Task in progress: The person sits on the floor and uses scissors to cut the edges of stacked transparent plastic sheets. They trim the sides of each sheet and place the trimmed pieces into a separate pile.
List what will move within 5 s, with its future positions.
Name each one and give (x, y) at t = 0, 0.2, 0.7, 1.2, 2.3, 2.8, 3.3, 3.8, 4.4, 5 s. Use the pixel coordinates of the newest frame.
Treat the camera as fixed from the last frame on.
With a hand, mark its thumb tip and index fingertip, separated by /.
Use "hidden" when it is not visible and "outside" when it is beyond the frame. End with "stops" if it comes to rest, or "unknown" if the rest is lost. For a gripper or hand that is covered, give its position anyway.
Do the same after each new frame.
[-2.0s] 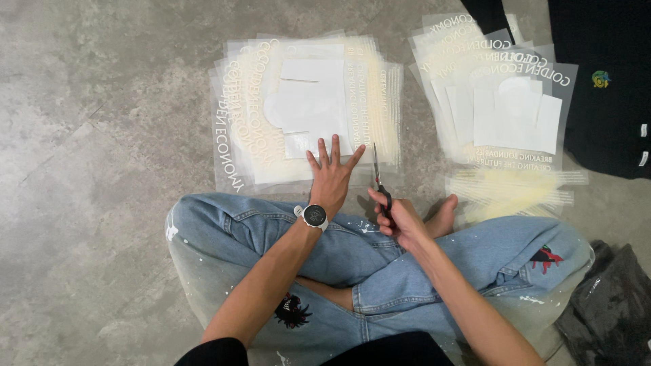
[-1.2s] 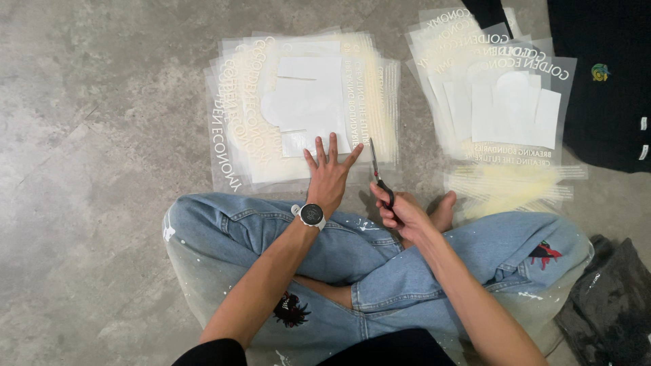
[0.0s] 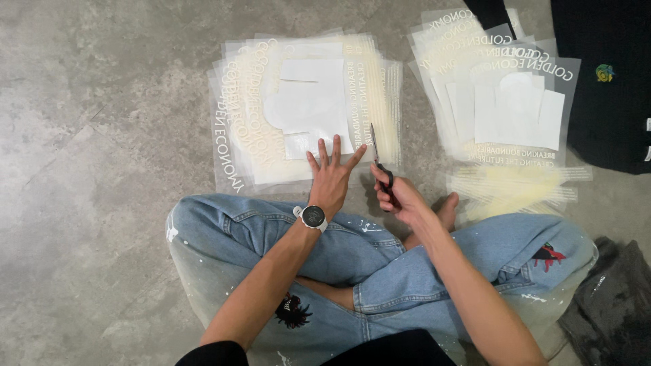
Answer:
black-handled scissors: (378, 164) (378, 161) (378, 152) (378, 149) (376, 134) (375, 121) (374, 109) (374, 81) (397, 112) (411, 116)
clear plastic sheet with white print: (308, 109) (307, 108) (310, 107) (311, 106) (312, 105) (314, 98) (313, 93) (317, 85) (311, 96) (320, 108)
narrow printed plastic strip: hidden hidden hidden hidden hidden hidden hidden hidden (380, 111) (394, 125)
left hand: (338, 174)/(365, 144) (338, 174)/(365, 144) (338, 175)/(366, 144) (339, 173)/(366, 143) (339, 179)/(366, 146) (340, 178)/(368, 147) (341, 177)/(368, 146) (342, 178)/(370, 148) (336, 149)/(337, 123) (339, 153)/(341, 128)
right hand: (368, 161)/(374, 184) (369, 160)/(374, 182) (369, 152)/(374, 174) (368, 148)/(373, 170) (367, 131)/(373, 154) (365, 118)/(372, 142) (361, 106)/(370, 130) (361, 79)/(371, 102) (375, 135)/(402, 129) (403, 128)/(416, 130)

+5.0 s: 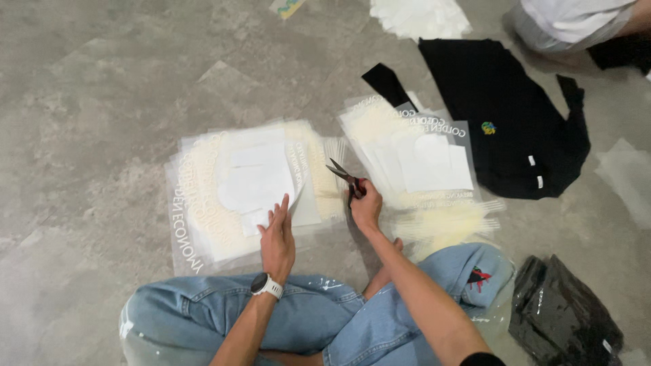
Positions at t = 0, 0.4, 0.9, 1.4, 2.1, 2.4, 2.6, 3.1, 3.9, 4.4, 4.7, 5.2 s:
black-handled scissors: (349, 178) (456, 236) (370, 173) (463, 157) (438, 178) (465, 167) (482, 155) (448, 149) (457, 142) (467, 104) (476, 117) (490, 134)
clear plastic sheet with white print: (256, 183) (258, 187) (304, 195) (404, 132) (416, 156) (395, 141) stops
narrow printed plastic strip: (334, 187) (441, 221) (445, 216) hidden hidden hidden hidden hidden hidden hidden hidden hidden
left hand: (288, 217)/(287, 196) (289, 216)/(293, 194) (318, 238)/(346, 222) (308, 234)/(291, 196) (299, 225)/(289, 201) (300, 225)/(289, 201) (298, 228)/(288, 204) (299, 230)/(288, 206) (298, 234)/(288, 208) stops
right hand: (344, 188)/(355, 188) (433, 220)/(432, 240) (345, 188)/(355, 190) (431, 161)/(441, 165) (420, 191)/(420, 192) (452, 174)/(463, 180) (470, 166)/(482, 171) (442, 161)/(457, 156) (450, 152)/(458, 150) (444, 114)/(450, 112) (473, 134)/(481, 127) (481, 142)/(481, 140)

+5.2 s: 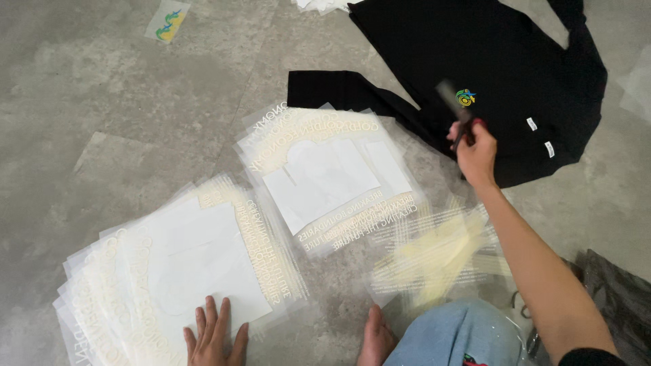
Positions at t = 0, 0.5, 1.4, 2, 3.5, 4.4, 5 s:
black-handled scissors: (464, 117) (488, 73) (373, 103) (286, 299) (266, 254) (267, 361) (269, 362)
clear plastic sheet with white print: (201, 267) (201, 267) (201, 267) (201, 267) (161, 299) (162, 288) (165, 286)
black long-sleeved shirt: (493, 79) (492, 82) (467, 87) stops
left hand: (247, 328)/(225, 300) (249, 326)/(228, 298) (249, 328)/(226, 300) (260, 331)/(224, 298) (232, 346)/(231, 314) (230, 333)/(240, 307) (237, 331)/(247, 306)
right hand: (454, 129)/(454, 127) (465, 74)/(457, 78) (354, 121)/(351, 133) (282, 323)/(285, 331) (251, 281)/(266, 279) outside outside

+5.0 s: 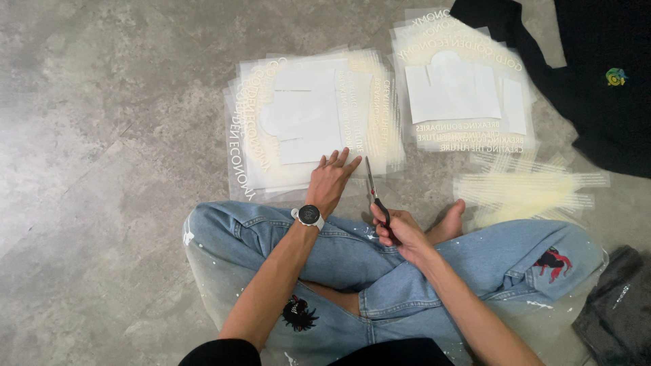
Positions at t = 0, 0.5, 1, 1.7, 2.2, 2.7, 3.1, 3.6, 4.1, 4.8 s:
black-handled scissors: (374, 195) (374, 183) (374, 177) (375, 167) (376, 163) (377, 159) (375, 156) (377, 146) (380, 134) (383, 104)
clear plastic sheet with white print: (303, 117) (307, 120) (310, 121) (310, 123) (313, 122) (315, 123) (314, 125) (315, 127) (320, 129) (325, 129)
left hand: (348, 170)/(362, 157) (351, 175)/(366, 161) (352, 176)/(367, 162) (352, 180)/(370, 164) (351, 183)/(372, 169) (352, 185)/(373, 170) (352, 186)/(372, 170) (353, 186)/(374, 171) (358, 187)/(378, 173) (360, 188)/(381, 174)
right hand: (370, 205)/(373, 221) (371, 188)/(371, 209) (369, 178)/(369, 198) (369, 167)/(370, 187) (371, 162)/(371, 182) (370, 162)/(377, 180) (367, 159)/(374, 177) (370, 149)/(376, 169) (371, 135)/(379, 156) (375, 101)/(381, 124)

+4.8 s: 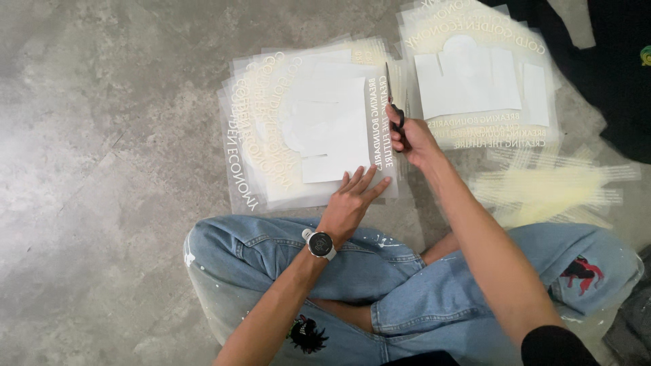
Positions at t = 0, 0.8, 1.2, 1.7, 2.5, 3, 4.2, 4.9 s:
black-handled scissors: (392, 103) (398, 130) (528, 126) (528, 176) (518, 73) (538, 122) (399, 201) (389, 194)
clear plastic sheet with white print: (329, 130) (326, 125) (330, 126) (325, 125) (428, 68) (494, 74) (495, 79) (495, 79)
clear plastic sheet with white print: hidden hidden hidden hidden (332, 113) (332, 113) (332, 113) (304, 125)
narrow printed plastic strip: hidden (424, 130) (539, 120) (582, 203) (538, 202) stops
left hand: (369, 194)/(391, 179) (361, 172)/(361, 152) (362, 172)/(363, 152) (366, 175)/(367, 153) (372, 182)/(357, 136) (365, 172)/(361, 146) (348, 176)/(359, 150) (352, 182)/(369, 158)
right hand: (383, 100)/(390, 125) (394, 140)/(409, 139) (517, 130)/(527, 136) (511, 186)/(522, 193) (477, 91)/(490, 91) (503, 120)/(502, 136) (387, 211)/(388, 226) (375, 201)/(382, 219)

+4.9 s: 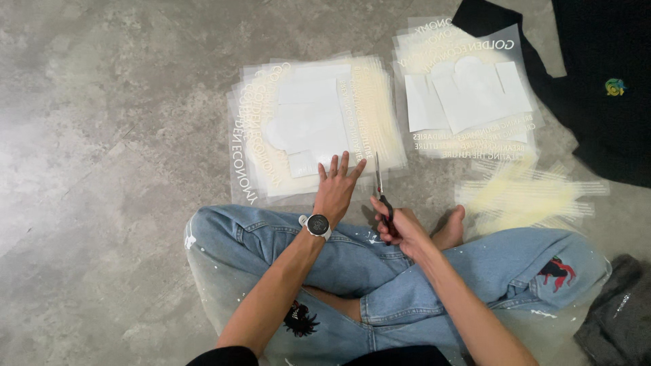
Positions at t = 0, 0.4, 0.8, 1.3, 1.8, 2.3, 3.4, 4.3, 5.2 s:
black-handled scissors: (381, 194) (384, 196) (380, 190) (379, 185) (379, 176) (376, 165) (374, 136) (374, 107) (394, 136)
clear plastic sheet with white print: (306, 127) (307, 127) (307, 127) (307, 127) (308, 129) (306, 128) (314, 131) (319, 129) (311, 129)
left hand: (348, 183)/(364, 161) (349, 184)/(365, 160) (347, 186)/(367, 161) (344, 187)/(367, 162) (344, 187)/(367, 163) (349, 185)/(366, 162) (348, 185)/(368, 164) (353, 187)/(374, 165) (340, 176)/(346, 149)
right hand: (369, 199)/(375, 218) (372, 203)/(380, 221) (370, 195)/(376, 214) (368, 187)/(377, 209) (369, 180)/(376, 198) (365, 169)/(371, 186) (360, 135)/(371, 155) (362, 105)/(370, 127) (396, 143)/(399, 141)

